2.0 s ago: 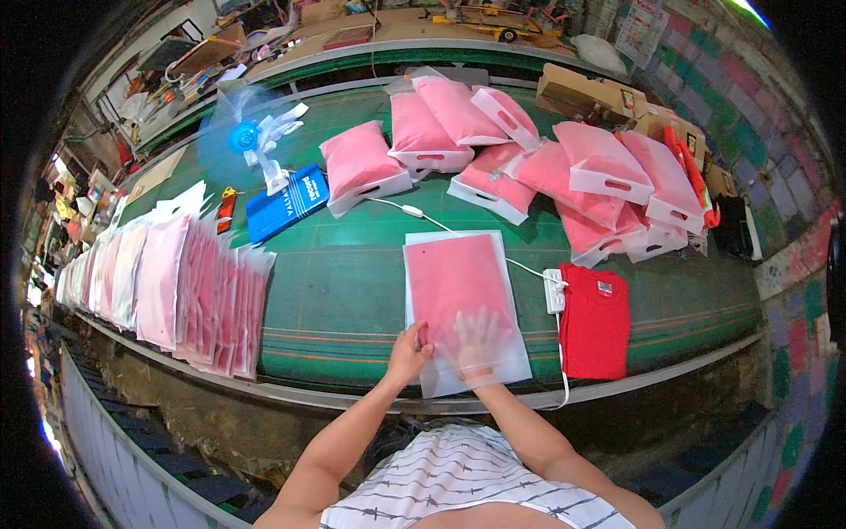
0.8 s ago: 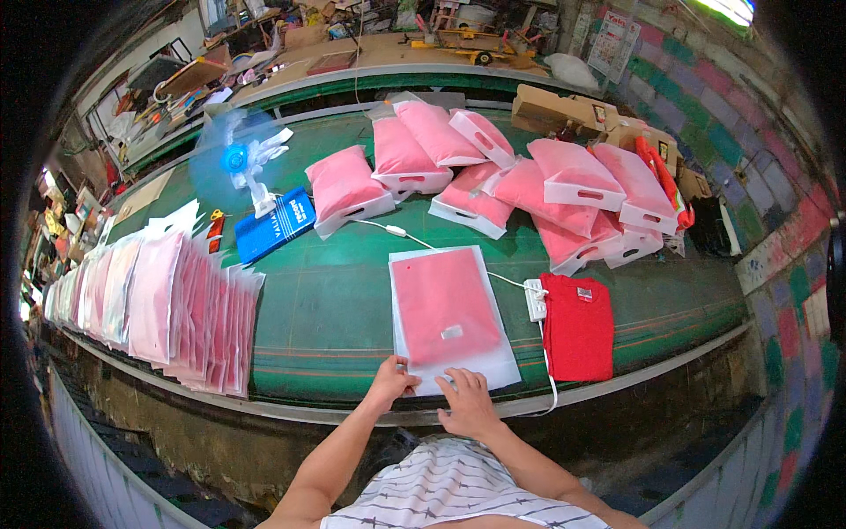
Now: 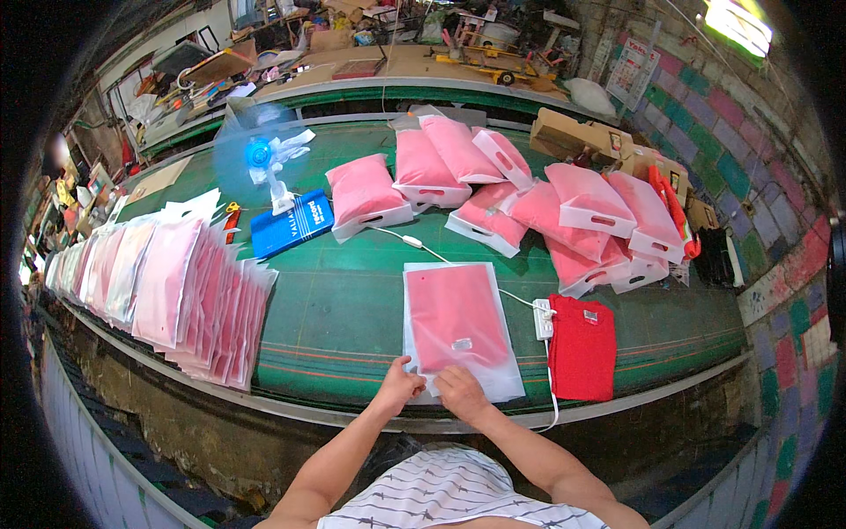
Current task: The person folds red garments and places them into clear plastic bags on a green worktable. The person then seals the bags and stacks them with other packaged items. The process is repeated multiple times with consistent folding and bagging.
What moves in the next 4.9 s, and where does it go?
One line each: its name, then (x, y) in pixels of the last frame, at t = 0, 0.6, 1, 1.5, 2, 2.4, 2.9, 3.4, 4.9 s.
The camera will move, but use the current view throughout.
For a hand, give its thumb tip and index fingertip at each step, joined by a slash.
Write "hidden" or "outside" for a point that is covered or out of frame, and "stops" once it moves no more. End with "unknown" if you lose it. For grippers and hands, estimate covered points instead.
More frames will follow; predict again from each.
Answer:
frosted plastic bag packed with a red shirt: (457, 327) (459, 331) (476, 327) (422, 346) (444, 338) (448, 340) stops
left hand: (425, 378)/(411, 358) (423, 385)/(409, 365) (457, 342)/(464, 307) (388, 278)/(439, 249) (414, 369)/(418, 367) (407, 378)/(395, 369) (447, 321)/(437, 301) (453, 349)/(441, 321) (421, 358)/(404, 343)
right hand: (442, 392)/(440, 383) (527, 387)/(527, 384) (533, 332)/(520, 306) (497, 330)/(494, 315) (479, 341)/(491, 326) (482, 349)/(485, 334) (451, 326)/(456, 303) (450, 326)/(456, 303) (463, 364)/(472, 341)

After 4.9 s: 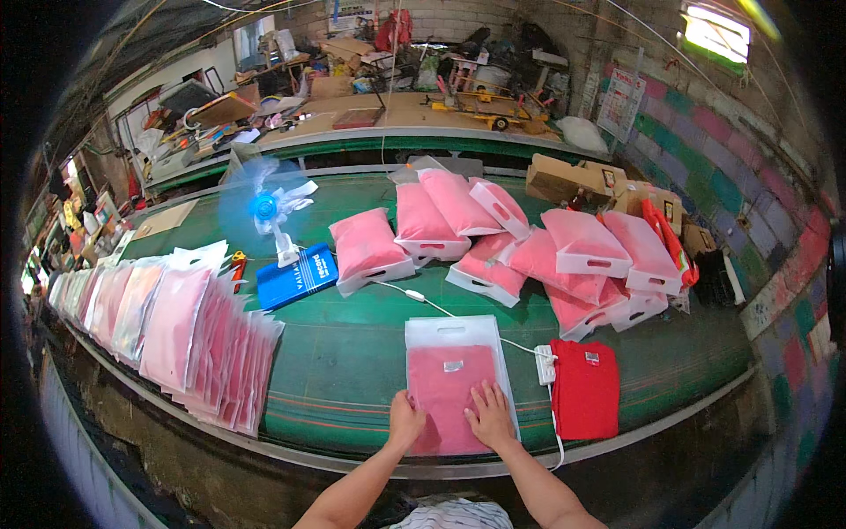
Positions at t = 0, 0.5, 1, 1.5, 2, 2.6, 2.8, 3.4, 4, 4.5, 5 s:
frosted plastic bag packed with a red shirt: (453, 390) (449, 388) (448, 389) (450, 386) (419, 371) (191, 315) (169, 303) (165, 327) (173, 319) stops
left hand: (425, 408)/(407, 393) (408, 406)/(398, 405) (406, 400)/(394, 397) (404, 401)/(398, 401) (378, 396)/(373, 388) (159, 350)/(156, 335) (138, 332)/(133, 317) (165, 363)/(162, 352) (332, 461)/(337, 446) (411, 484)/(422, 467) (434, 454)/(444, 441)
right hand: (466, 412)/(473, 389) (478, 411)/(489, 391) (486, 398)/(494, 395) (478, 388)/(481, 381) (442, 394)/(449, 367) (221, 362)/(217, 325) (189, 340)/(193, 309) (213, 351)/(220, 335) (418, 472)/(421, 467) (470, 474)/(469, 472) (500, 450)/(498, 450)

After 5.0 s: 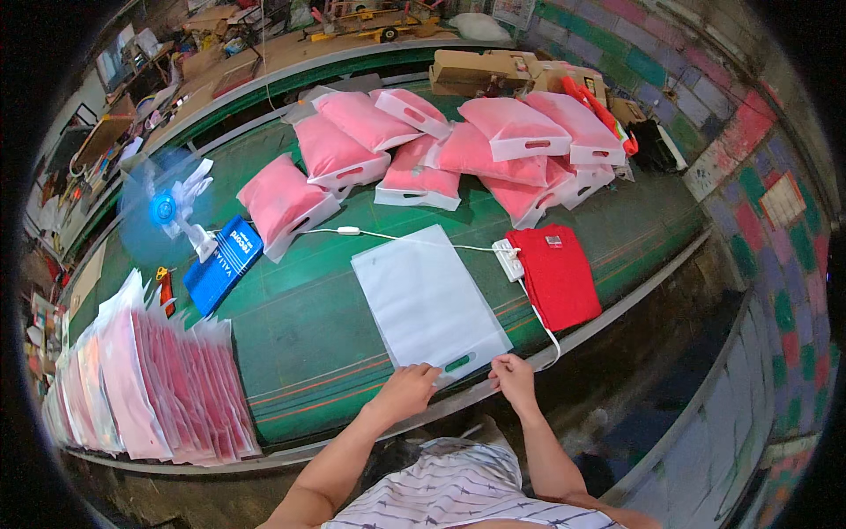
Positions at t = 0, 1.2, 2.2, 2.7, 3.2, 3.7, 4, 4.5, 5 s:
folded red shirt: (555, 275) (557, 276) (569, 272) (540, 357) (439, 309) (430, 330) (427, 332) (423, 317) (434, 315)
left hand: (433, 390)/(437, 373) (534, 329)/(527, 334) (565, 300)/(564, 300) (494, 365)/(499, 354) (377, 337)/(406, 327) (402, 367)/(397, 357) (412, 368)/(409, 355) (438, 346)/(436, 340) (419, 383)/(418, 374)
right hand: (494, 361)/(492, 362) (578, 307)/(580, 292) (594, 302)/(592, 290) (565, 314)/(543, 313) (484, 333)/(478, 322) (490, 338)/(481, 319) (474, 350)/(463, 340) (435, 383)/(443, 343) (455, 353)/(459, 335)

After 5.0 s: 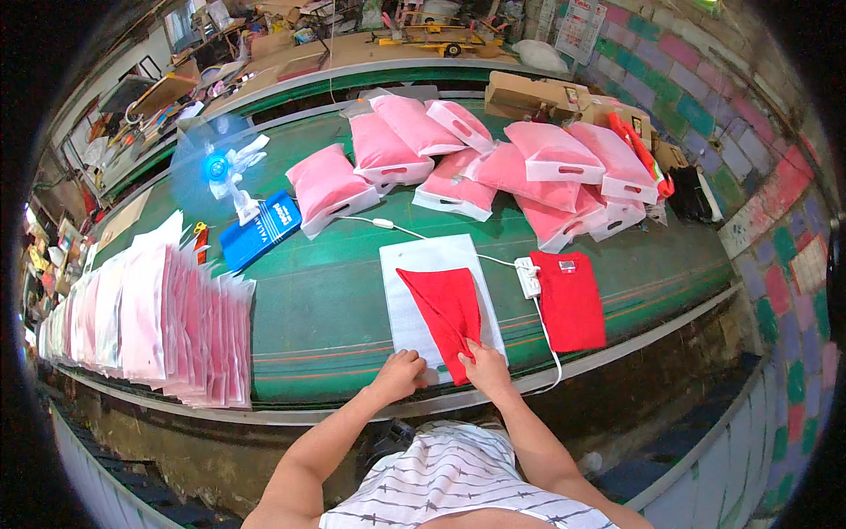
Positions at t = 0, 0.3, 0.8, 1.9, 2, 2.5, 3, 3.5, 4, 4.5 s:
folded red shirt: (447, 313) (460, 310) (478, 392) (445, 305) (444, 295) (435, 301) (429, 299) stops
left hand: (421, 378)/(421, 369) (420, 371)/(422, 363) (411, 360)/(421, 349) (446, 360)/(476, 330) (445, 363)/(474, 335) (410, 358)/(406, 339) (416, 375)/(396, 344) (419, 375)/(398, 342) (414, 366)/(398, 343) (411, 366)/(396, 346)
right hand: (460, 355)/(468, 339) (474, 356)/(476, 337) (538, 418)/(519, 401) (471, 355)/(472, 348) (468, 348)/(469, 345) (437, 356)/(443, 327) (424, 346)/(435, 318) (445, 374)/(455, 349) (433, 394)/(429, 371) (431, 373)/(427, 368)

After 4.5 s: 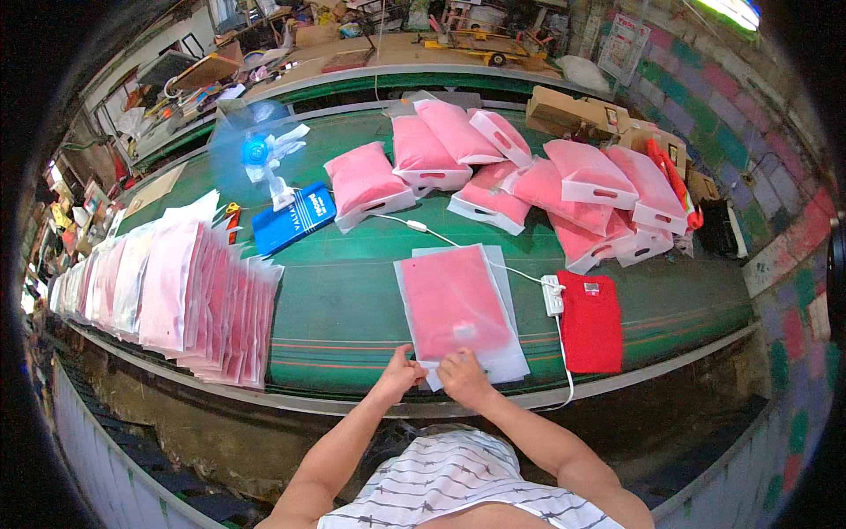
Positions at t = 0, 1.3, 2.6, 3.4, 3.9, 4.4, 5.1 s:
folded red shirt: (453, 303) (474, 296) (171, 263) (164, 284) (168, 275) stops
frosted plastic bag with handle: (456, 312) (476, 319) (171, 245) (166, 278) (170, 269) stops
left hand: (428, 369)/(416, 348) (470, 340)/(463, 339) (139, 292)/(125, 273) (152, 303)/(145, 291) (310, 406)/(317, 390) (446, 428)/(454, 412) (520, 397)/(527, 383)
right hand: (448, 378)/(445, 372) (516, 323)/(493, 299) (185, 257)/(194, 245) (228, 302)/(243, 282) (410, 383)/(413, 380) (544, 379)/(543, 378) (594, 369)/(595, 367)

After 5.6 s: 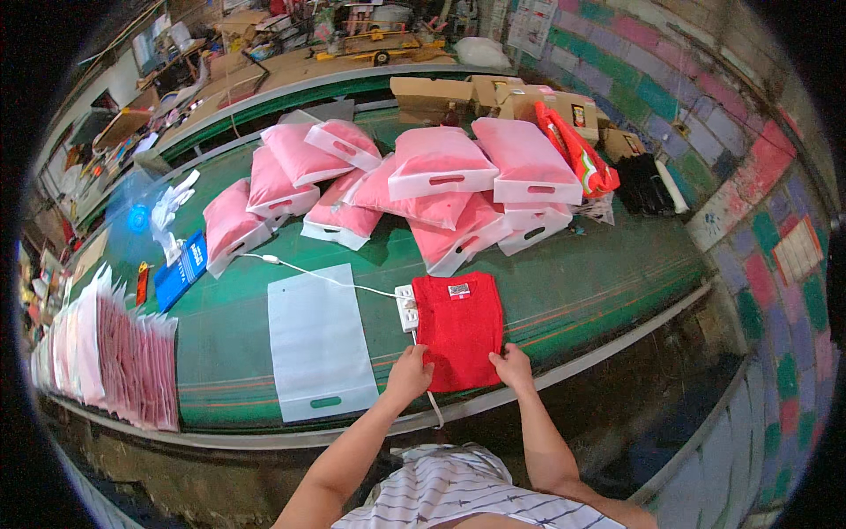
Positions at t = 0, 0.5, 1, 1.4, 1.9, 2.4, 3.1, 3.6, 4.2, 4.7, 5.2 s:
folded red shirt: (460, 331) (459, 326) (455, 339) (449, 378) (360, 405) (292, 343) (304, 362) (308, 364) (293, 343) (298, 341) (388, 325)
left hand: (434, 365)/(426, 353) (464, 380)/(479, 390) (452, 361)/(454, 356) (426, 403)/(426, 385) (308, 417)/(313, 401) (211, 349)/(227, 334) (284, 405)/(278, 374) (294, 399)/(294, 385) (314, 389)/(316, 378) (299, 383)/(303, 374) (313, 399)/(315, 394)
right hand: (490, 354)/(504, 347) (491, 349)/(491, 335) (500, 361)/(481, 358) (488, 356)/(452, 353) (411, 377)/(401, 375) (346, 379)/(343, 364) (360, 385)/(376, 373) (356, 397)/(349, 385) (310, 414)/(316, 385) (333, 397)/(333, 374) (404, 384)/(412, 364)

